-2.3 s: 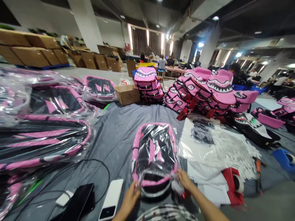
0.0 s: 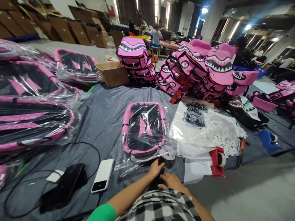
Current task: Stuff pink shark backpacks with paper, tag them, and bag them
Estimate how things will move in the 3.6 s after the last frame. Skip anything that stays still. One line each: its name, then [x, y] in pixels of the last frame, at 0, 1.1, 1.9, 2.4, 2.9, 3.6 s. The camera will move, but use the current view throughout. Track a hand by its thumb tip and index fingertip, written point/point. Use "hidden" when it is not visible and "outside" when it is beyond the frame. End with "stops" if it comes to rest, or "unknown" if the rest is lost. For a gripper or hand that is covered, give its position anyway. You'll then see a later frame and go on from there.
small white paper sleeve: hidden [165, 160] [165, 169] [165, 175] [170, 172] hidden
left hand: [163, 164]/[162, 162] [162, 167]/[164, 169] [164, 172]/[164, 174] [163, 172]/[166, 173] [167, 169]/[171, 170] [173, 134]/[173, 131]

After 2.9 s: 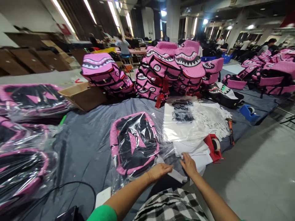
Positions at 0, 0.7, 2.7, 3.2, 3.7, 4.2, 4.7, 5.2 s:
clear plastic bag: [137, 149] [140, 143] [140, 165] [139, 162] [137, 162] [138, 157] stops
left hand: [170, 171]/[174, 171] [167, 136]/[166, 132] [105, 218]/outside outside/[102, 220] outside/[107, 220] [116, 197]/[116, 191] [139, 189]/[139, 191] [139, 181]/[138, 189]
right hand: [178, 163]/[176, 158] [169, 144]/[164, 144] [181, 167]/[184, 172] [188, 173]/[188, 167] [182, 173]/[182, 174] [180, 160]/[181, 163] [181, 160]/[180, 163] [181, 158]/[183, 163]

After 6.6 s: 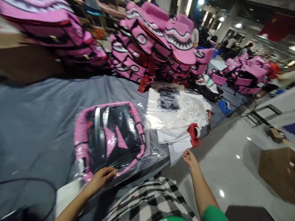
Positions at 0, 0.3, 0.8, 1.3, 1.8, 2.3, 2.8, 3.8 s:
pink shark backpack with black back panel: [111, 139] [111, 139] [111, 139] [115, 137] [117, 135] stops
clear plastic bag: [116, 142] [114, 139] [114, 140] [115, 139] [117, 139] [119, 137] [119, 137] [112, 138]
left hand: [121, 168]/[113, 178] [118, 167]/[115, 175] [117, 166]/[116, 174] [96, 181]/[94, 185] [94, 178]/[95, 182] [93, 180]/[92, 183] [94, 178]/[94, 181] [96, 173]/[99, 174]
right hand: [187, 144]/[188, 150] [132, 164]/[138, 162] [134, 156]/[136, 151] [134, 171]/[135, 159] [180, 137]/[182, 138] unknown

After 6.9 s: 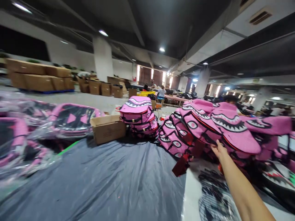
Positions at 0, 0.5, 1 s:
pink checkered shark backpack: [201, 122] [177, 192] hidden
right hand: [215, 138]/[217, 141] outside unknown

